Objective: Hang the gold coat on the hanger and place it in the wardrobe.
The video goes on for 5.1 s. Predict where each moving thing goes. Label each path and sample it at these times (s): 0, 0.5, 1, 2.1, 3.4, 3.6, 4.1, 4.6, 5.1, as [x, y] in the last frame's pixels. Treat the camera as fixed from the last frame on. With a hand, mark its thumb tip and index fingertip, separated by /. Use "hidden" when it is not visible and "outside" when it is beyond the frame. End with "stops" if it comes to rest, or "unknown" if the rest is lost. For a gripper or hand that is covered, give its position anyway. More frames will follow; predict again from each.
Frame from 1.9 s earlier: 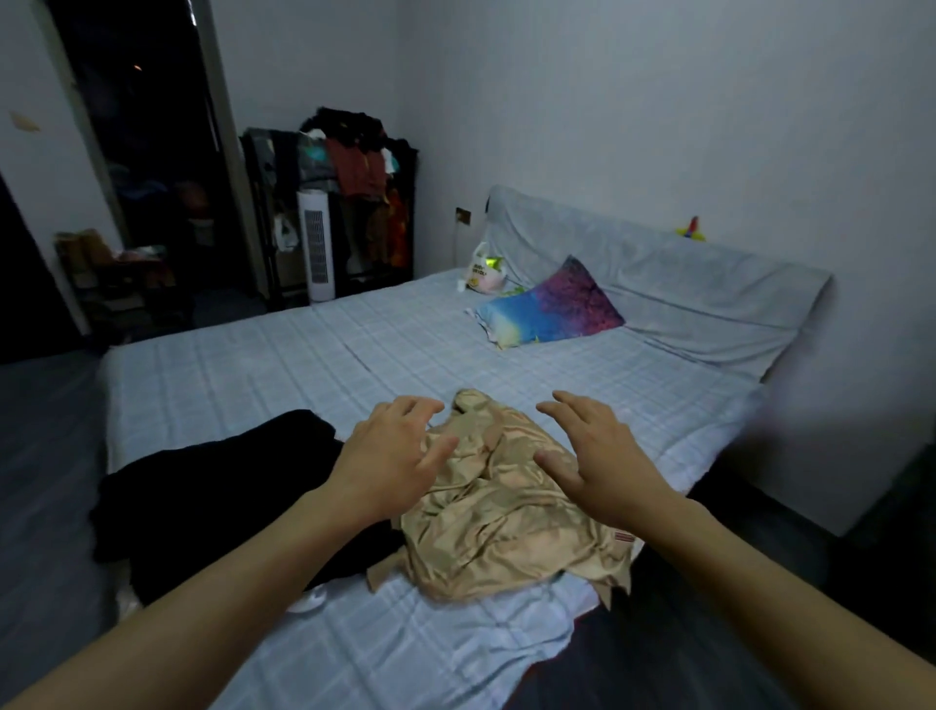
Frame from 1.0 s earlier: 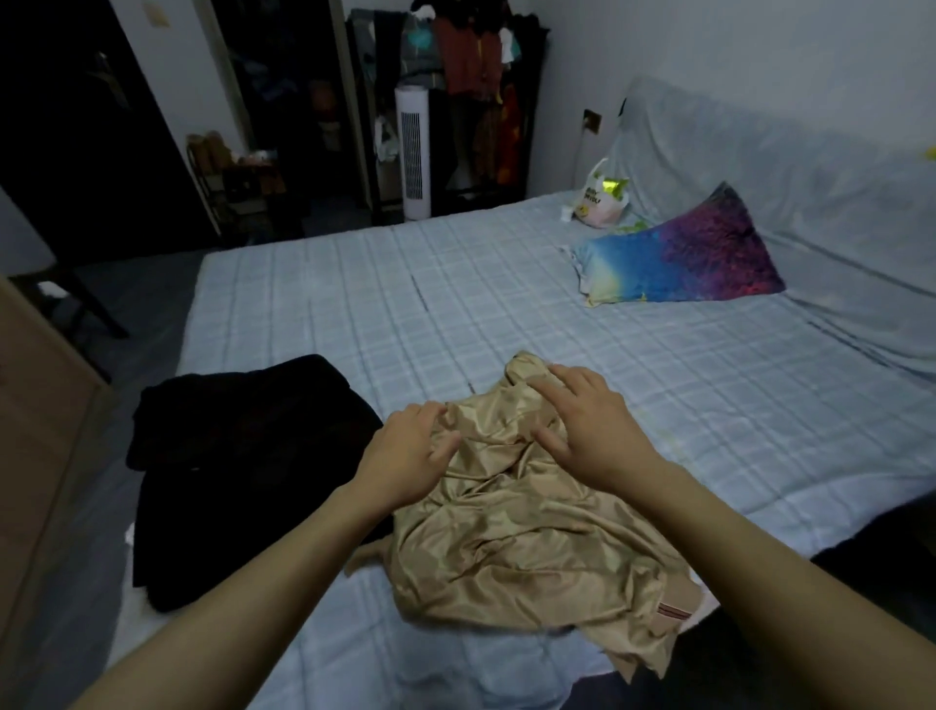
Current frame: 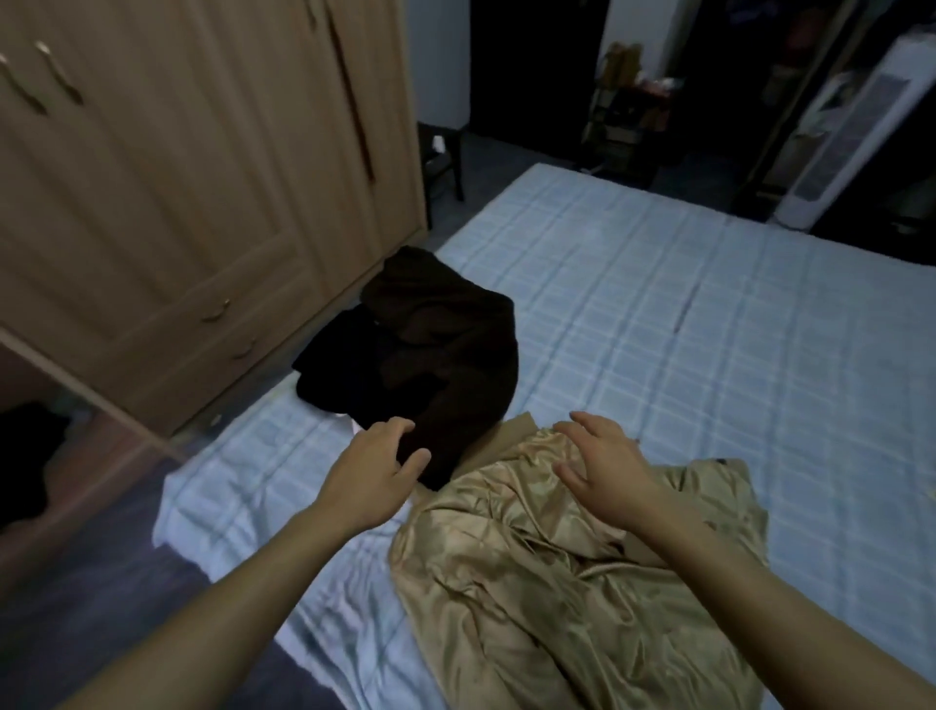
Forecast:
gold coat on a pink hanger: [563, 586] [563, 586] [543, 553] [548, 565] [536, 513] [244, 583] hidden hidden hidden
left hand: [426, 448]/[410, 421] [435, 500]/[422, 496] [434, 498]/[421, 498] [440, 520]/[444, 519] [275, 339]/[293, 295] outside unknown
right hand: [555, 461]/[557, 421] [538, 468]/[525, 436] [530, 461]/[528, 431] [580, 499]/[576, 486] [741, 334]/[738, 339] [528, 305]/[508, 251] outside outside outside

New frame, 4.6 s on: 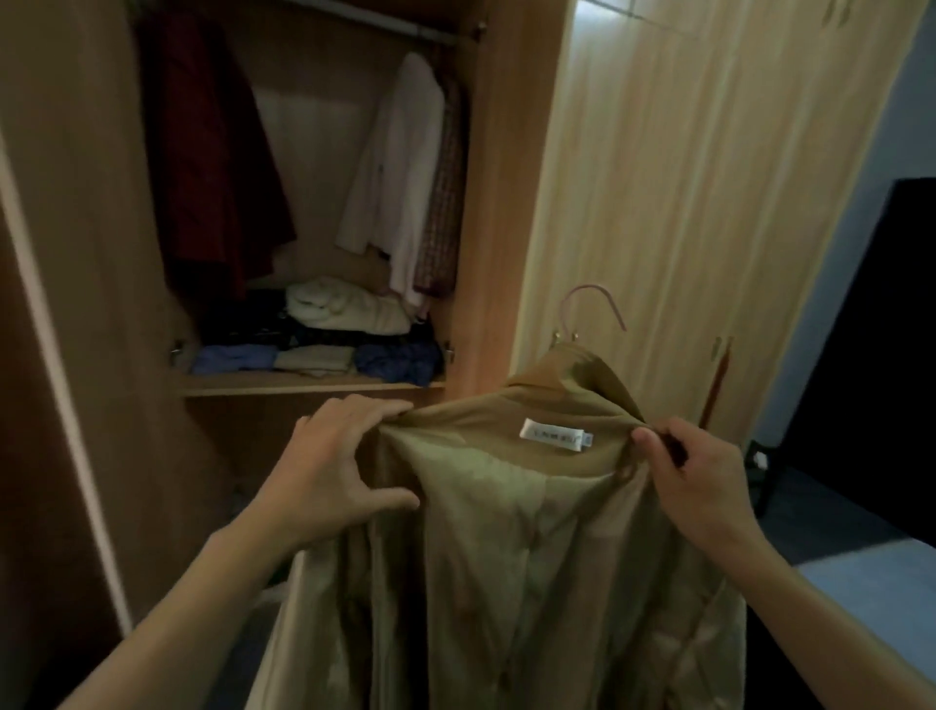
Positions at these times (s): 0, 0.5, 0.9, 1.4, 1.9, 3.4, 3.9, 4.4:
gold coat on a pink hanger: [519, 564] [487, 452] [440, 397] [314, 340] [297, 285] [252, 156] [242, 112] [224, 76]
left hand: [423, 497]/[417, 406] [410, 352]/[416, 338] [366, 307]/[371, 300] [247, 282]/[252, 266] [231, 226]/[233, 221] [208, 84]/[208, 80] [214, 32]/[212, 32] [221, 10]/[215, 5]
right hand: [636, 434]/[636, 448] [554, 365]/[550, 366] [493, 328]/[488, 332] [397, 296]/[396, 287] [366, 248]/[365, 241] [300, 121]/[300, 120] [279, 65]/[281, 67] [257, 35]/[258, 36]

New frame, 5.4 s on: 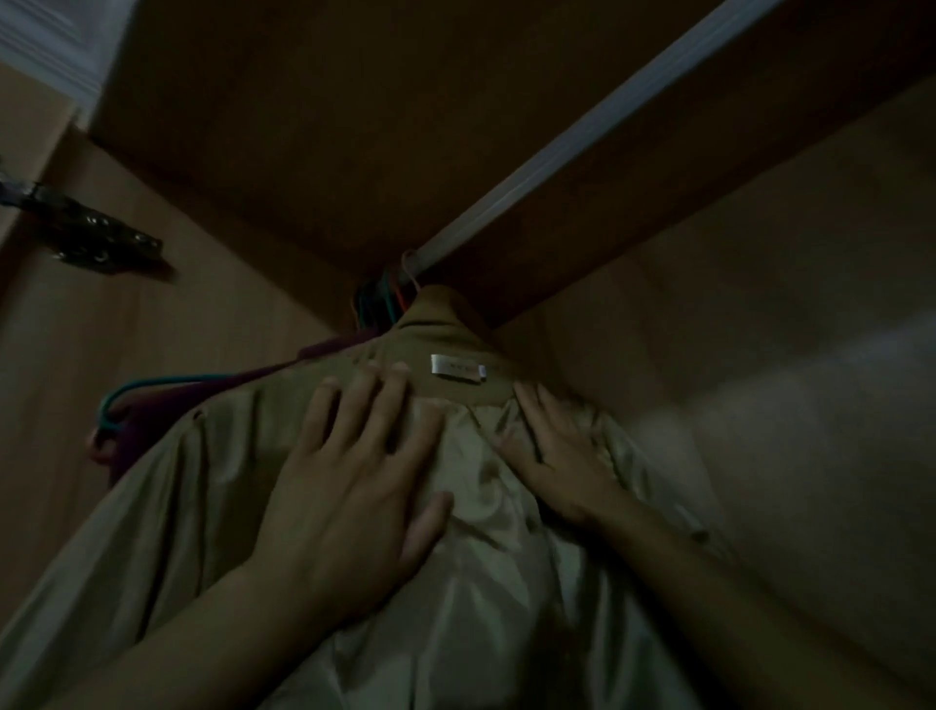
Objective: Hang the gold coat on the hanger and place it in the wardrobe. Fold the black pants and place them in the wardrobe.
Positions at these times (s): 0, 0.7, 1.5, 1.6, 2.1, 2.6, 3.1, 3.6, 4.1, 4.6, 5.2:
gold coat on a pink hanger: [461, 542] outside hidden hidden hidden hidden hidden hidden hidden hidden hidden
left hand: [449, 492]/[419, 416] outside/[417, 627] unknown
right hand: [494, 435]/[517, 381] [642, 698]/[649, 564] unknown

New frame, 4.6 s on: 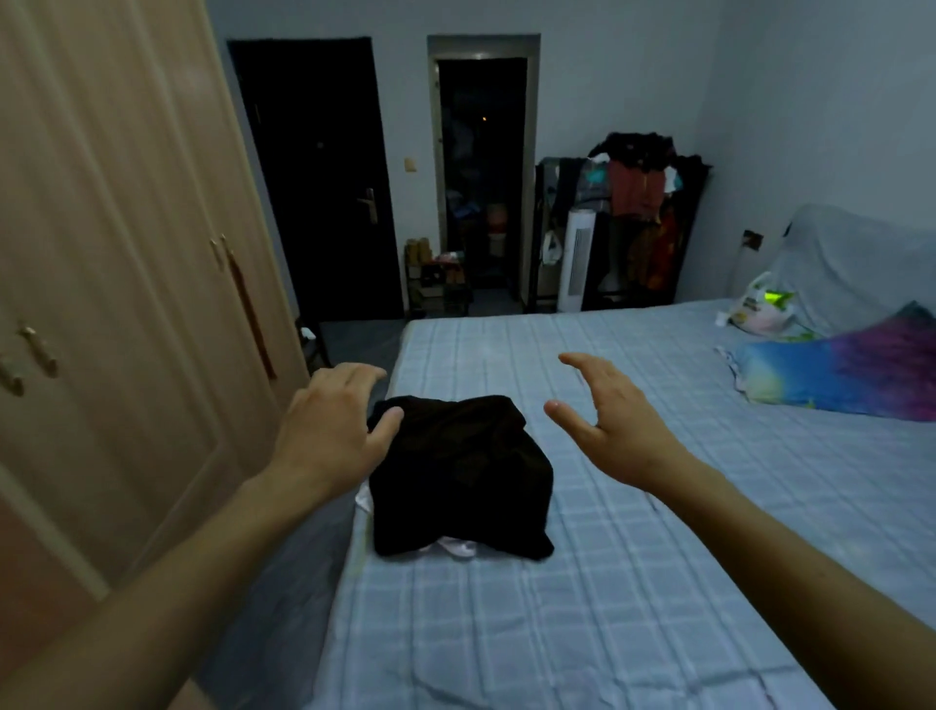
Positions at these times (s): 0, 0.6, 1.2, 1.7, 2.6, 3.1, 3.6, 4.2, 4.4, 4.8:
black pants: [471, 471] [471, 471] [471, 471] [471, 471] [465, 443] [510, 410] [537, 389] [594, 394] [611, 390] [646, 454]
left hand: [401, 406]/[379, 374] [489, 373]/[478, 352] [453, 368]/[445, 359] [477, 393]/[470, 386] [499, 445]/[500, 421] [506, 383]/[509, 377] [503, 388]/[511, 366] [520, 357]/[529, 349] [572, 350]/[583, 340] [658, 368]/[665, 370]
right hand: [548, 401]/[562, 354] [573, 409]/[585, 378] [513, 393]/[524, 375] [514, 407]/[521, 395] [519, 438]/[512, 435] [527, 375]/[523, 375] [576, 348]/[566, 344] [670, 392]/[656, 372] [652, 420]/[651, 387] [650, 372]/[652, 405]

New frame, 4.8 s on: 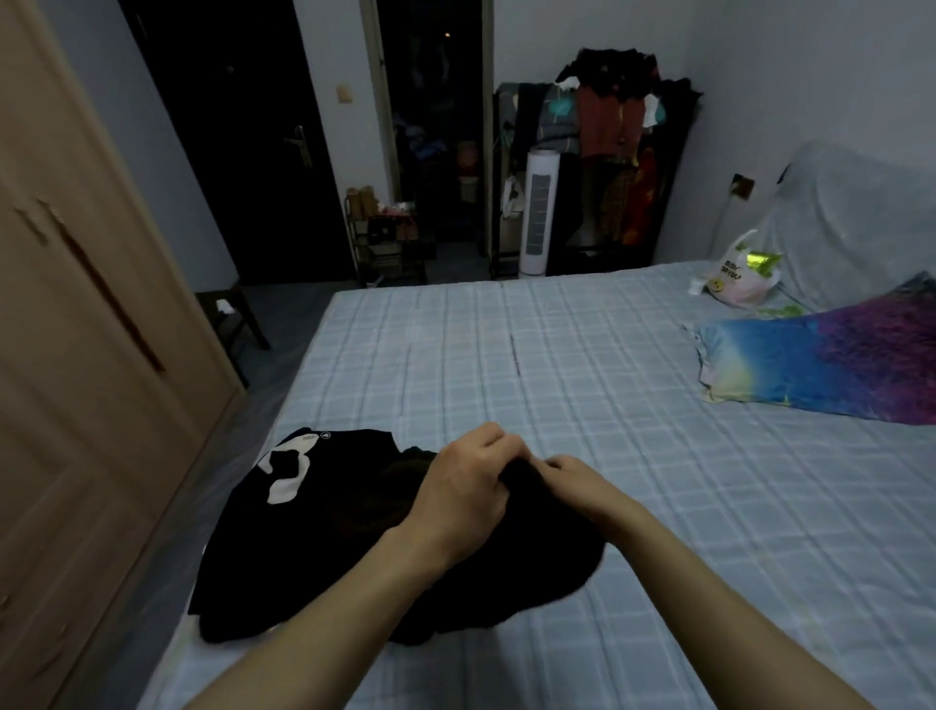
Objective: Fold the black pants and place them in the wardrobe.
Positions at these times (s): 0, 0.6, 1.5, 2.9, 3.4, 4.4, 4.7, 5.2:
black pants: [519, 556] [481, 548] [449, 570] [465, 523] [462, 472] [575, 373] [569, 346] [570, 406]
left hand: [500, 470]/[522, 463] [397, 512]/[424, 488] [375, 476]/[375, 468] [369, 401]/[372, 404] [392, 299]/[385, 298] [461, 95]/[465, 72] [472, 56]/[465, 40] [456, 282]/[458, 228]
right hand: [510, 453]/[529, 485] [509, 496]/[503, 477] [454, 476]/[458, 467] [525, 430]/[519, 421] [531, 427]/[569, 383] [800, 145]/[824, 132] [851, 26]/[885, 3] [740, 219]/[782, 171]

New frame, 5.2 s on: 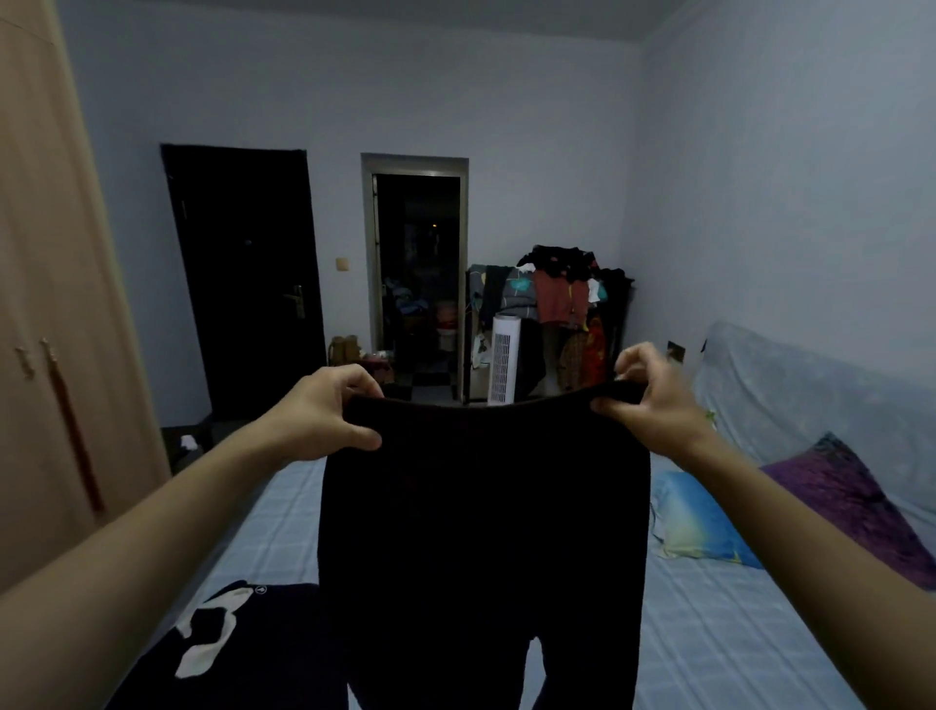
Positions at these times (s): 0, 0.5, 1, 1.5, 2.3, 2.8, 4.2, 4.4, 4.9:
black pants: [483, 556] [451, 584] [453, 606] [447, 620] [419, 660] outside hidden hidden [499, 649]
left hand: [376, 445]/[382, 404] [353, 436]/[373, 404] [331, 456]/[343, 447] [328, 458]/[327, 454] [297, 528]/[308, 509] [284, 640]/[301, 616] unknown
right hand: [592, 404]/[611, 374] [558, 496]/[562, 492] [556, 499]/[554, 479] [556, 548]/[567, 514] [541, 514]/[541, 506] [565, 662]/[556, 640] unknown

